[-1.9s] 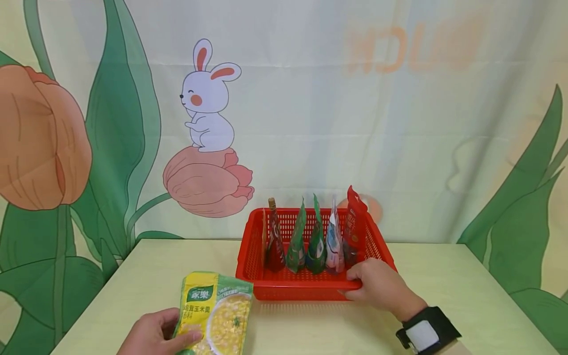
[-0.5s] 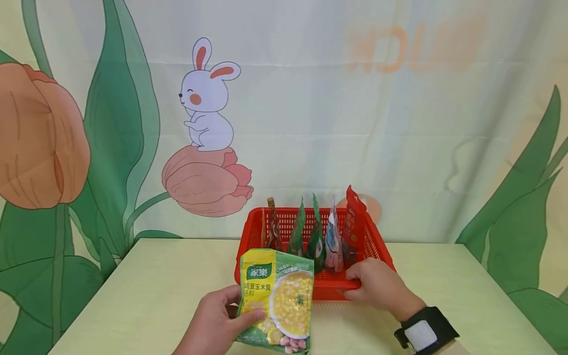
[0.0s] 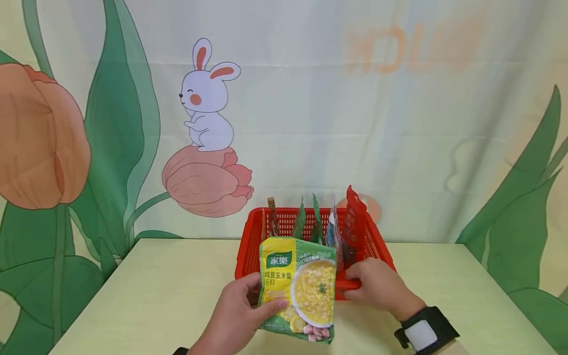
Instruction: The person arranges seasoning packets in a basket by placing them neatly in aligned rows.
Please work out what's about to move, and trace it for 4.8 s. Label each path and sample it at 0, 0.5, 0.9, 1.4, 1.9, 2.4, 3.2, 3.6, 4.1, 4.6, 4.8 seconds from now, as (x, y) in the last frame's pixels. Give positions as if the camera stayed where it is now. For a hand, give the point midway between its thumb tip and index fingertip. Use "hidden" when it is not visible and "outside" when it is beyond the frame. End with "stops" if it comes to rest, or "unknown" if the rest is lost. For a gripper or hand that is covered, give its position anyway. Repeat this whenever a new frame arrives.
yellow and green corn soup packet: (297, 289) (300, 287) (298, 285) (300, 285) (302, 286) (302, 285) (307, 275) (307, 275) (306, 274) (307, 269) (308, 266)
left hand: (279, 279) (282, 275) (280, 273) (281, 273) (282, 274) (283, 275) (271, 261) (287, 264) (300, 259) (310, 259) (312, 260)
right hand: (329, 278) (325, 277) (328, 253) (303, 280) (298, 285) (298, 286) (300, 279) (297, 279) (295, 280) (294, 283) (296, 287)

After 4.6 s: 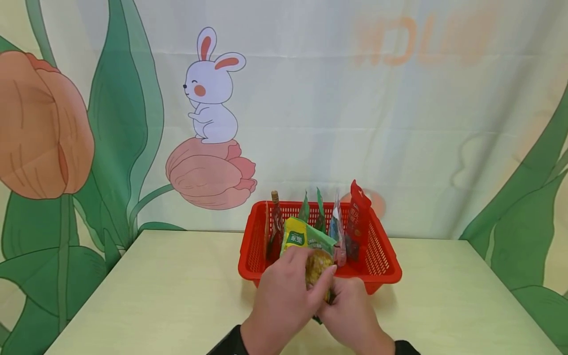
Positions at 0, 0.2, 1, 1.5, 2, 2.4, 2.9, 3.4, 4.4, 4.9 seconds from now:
yellow and green corn soup packet: (311, 263) (312, 261) (305, 248) (306, 245) (303, 242) (299, 240) (296, 241) (290, 243) (266, 255) (261, 247)
left hand: (314, 253) (316, 255) (310, 255) (307, 258) (302, 253) (297, 250) (292, 252) (286, 252) (261, 245) (257, 232)

